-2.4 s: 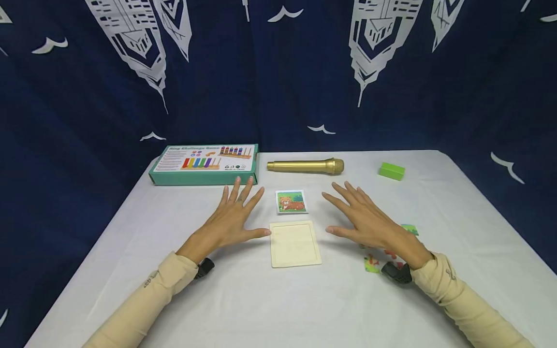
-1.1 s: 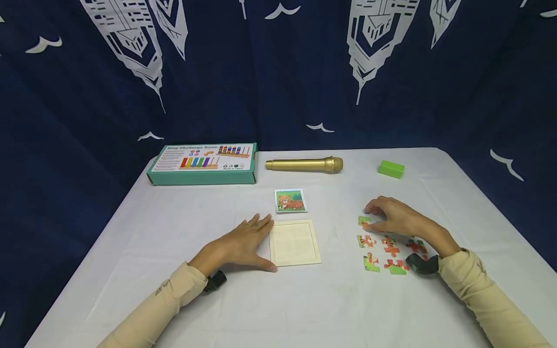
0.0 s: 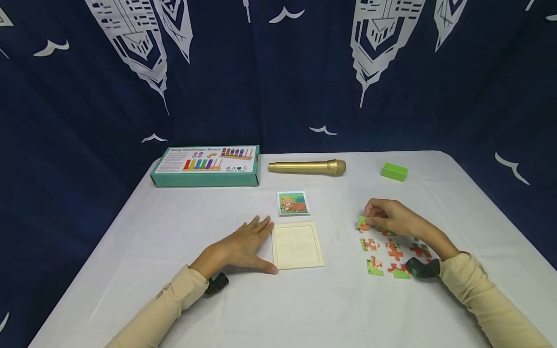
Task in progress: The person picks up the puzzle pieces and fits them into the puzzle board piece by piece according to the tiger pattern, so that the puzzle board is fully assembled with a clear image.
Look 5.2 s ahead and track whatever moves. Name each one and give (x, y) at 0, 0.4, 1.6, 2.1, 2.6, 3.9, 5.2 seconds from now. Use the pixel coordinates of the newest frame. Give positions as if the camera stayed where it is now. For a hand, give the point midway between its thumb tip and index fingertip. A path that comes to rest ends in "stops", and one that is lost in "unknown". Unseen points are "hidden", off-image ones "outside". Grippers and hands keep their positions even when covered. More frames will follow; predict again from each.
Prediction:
green and orange corner puzzle piece: (363, 224) (357, 216) (308, 219) (288, 229) (283, 232) stops
right hand: (371, 220) (365, 212) (315, 214) (297, 224) (292, 227) (291, 227) (400, 218)

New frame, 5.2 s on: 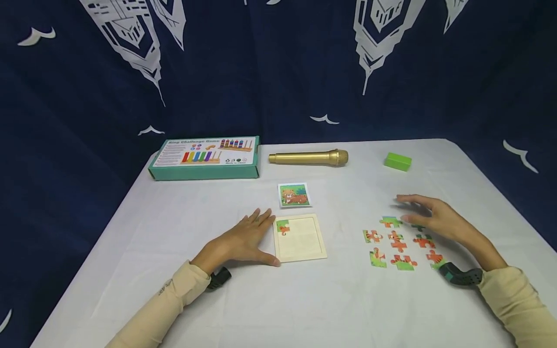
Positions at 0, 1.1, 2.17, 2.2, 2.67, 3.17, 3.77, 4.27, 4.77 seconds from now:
green and orange edge puzzle piece: (392, 221) (390, 220) (353, 196) (350, 196) (318, 207) (301, 217) (297, 223) stops
right hand: (404, 210) (402, 221) (362, 198) (360, 198) (329, 209) (312, 219) (306, 224) stops

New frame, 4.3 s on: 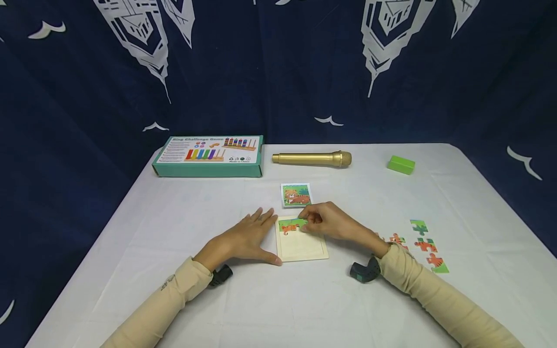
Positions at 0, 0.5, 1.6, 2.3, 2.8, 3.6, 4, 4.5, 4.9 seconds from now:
green corner puzzle piece: (419, 226) (419, 226) (419, 226) (419, 226) (419, 226) (419, 224) (421, 222) (421, 211) (394, 198)
right hand: (307, 225) (306, 226) (308, 223) (378, 208) (427, 214) (424, 226) (426, 224) (425, 209) (401, 199)

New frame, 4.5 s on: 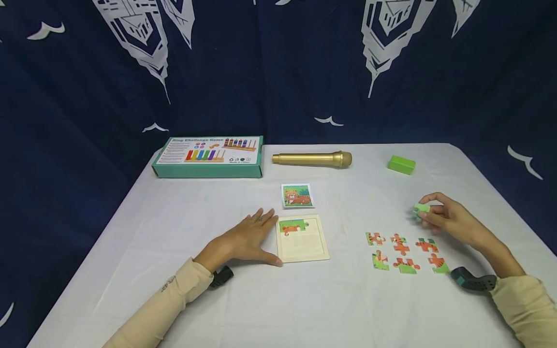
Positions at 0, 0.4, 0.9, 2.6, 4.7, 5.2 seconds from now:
green corner puzzle piece: (422, 211) (395, 198) (362, 196) (313, 222) stops
right hand: (426, 209) (402, 199) (371, 194) (323, 221) (321, 226) (321, 226)

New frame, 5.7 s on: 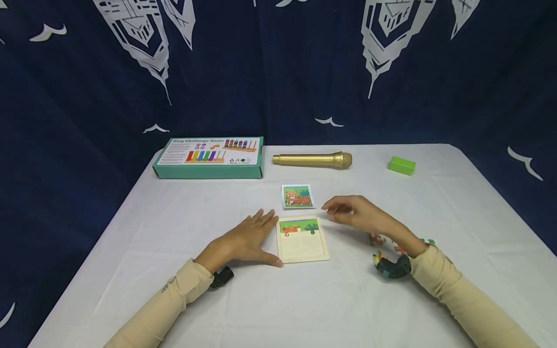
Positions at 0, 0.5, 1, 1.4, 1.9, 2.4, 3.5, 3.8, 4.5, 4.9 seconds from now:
tiger face puzzle piece: (377, 240) (377, 240) (377, 240) (375, 239) (375, 239) (377, 234) (373, 229) (366, 224) (354, 221) (343, 225)
right hand: (333, 215) (376, 223) (383, 237) (384, 241) (385, 241) (387, 235) (381, 228) (376, 222) (367, 220) (358, 226)

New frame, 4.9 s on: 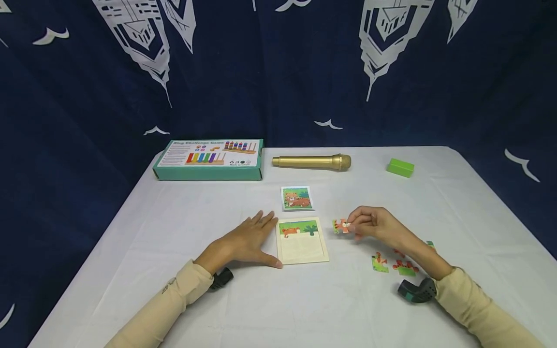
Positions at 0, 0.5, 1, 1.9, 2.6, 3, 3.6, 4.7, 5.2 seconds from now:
tiger face puzzle piece: (342, 226) (326, 231) (311, 232) (291, 236) stops
right hand: (356, 227) (339, 230) (325, 229) (304, 236) (300, 238) (301, 239) (302, 240) (301, 241) (346, 222)

